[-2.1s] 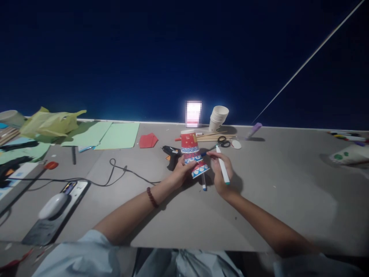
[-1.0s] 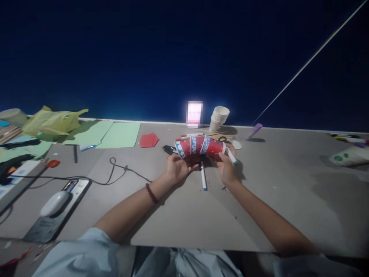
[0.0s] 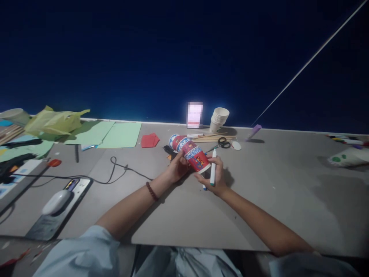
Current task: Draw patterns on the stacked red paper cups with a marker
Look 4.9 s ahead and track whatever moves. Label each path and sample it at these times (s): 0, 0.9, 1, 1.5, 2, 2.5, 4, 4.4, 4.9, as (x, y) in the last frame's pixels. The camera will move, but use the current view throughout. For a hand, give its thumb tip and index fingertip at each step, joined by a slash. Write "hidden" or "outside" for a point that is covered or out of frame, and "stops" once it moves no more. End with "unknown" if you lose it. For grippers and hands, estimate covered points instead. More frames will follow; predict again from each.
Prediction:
stacked red decorated paper cups: (190, 152) (189, 159) (190, 160) (192, 163) (192, 164) (191, 168) (187, 142) (186, 151) (186, 153)
white marker with teal end: (213, 168) (219, 166) (221, 164) (225, 164) (229, 150) (219, 150) (220, 145) (207, 161) (216, 165)
left hand: (185, 148)/(194, 149) (184, 148)/(198, 153) (185, 150)/(198, 155) (187, 152)/(200, 159) (186, 150)/(200, 156) (184, 150)/(200, 160) (191, 159)/(198, 156) (183, 147)/(194, 148) (185, 146)/(194, 151)
right hand: (197, 174)/(209, 161) (212, 161)/(210, 156) (216, 158)/(211, 152) (216, 157)/(215, 154) (215, 148)/(217, 147) (202, 152)/(204, 152) (206, 151)/(212, 137) (189, 170)/(202, 154) (207, 160)/(200, 155)

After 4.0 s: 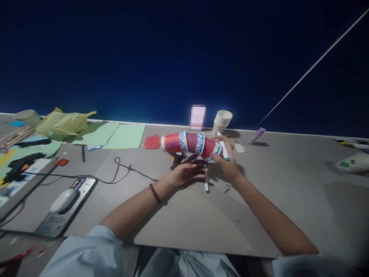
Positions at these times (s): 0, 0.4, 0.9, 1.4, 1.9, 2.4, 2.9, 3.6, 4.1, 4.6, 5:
stacked red decorated paper cups: (191, 144) (189, 153) (190, 155) stops
white marker with teal end: (223, 148) (211, 163) (220, 167) (215, 167) (214, 167) (214, 169) (214, 168) (215, 168) (216, 168) (216, 168) (218, 166)
left hand: (194, 161)/(202, 158) (186, 148)/(197, 150) (188, 148)/(197, 153) (188, 150)/(195, 154) (191, 152)/(197, 156) stops
right hand: (210, 154)/(216, 139) (192, 172)/(205, 157) (210, 163)/(203, 157) (203, 165)/(201, 164) (203, 167)/(200, 165) (203, 166)/(200, 165) (203, 166)/(200, 165) (203, 167)/(201, 165) (204, 167)/(202, 167) stops

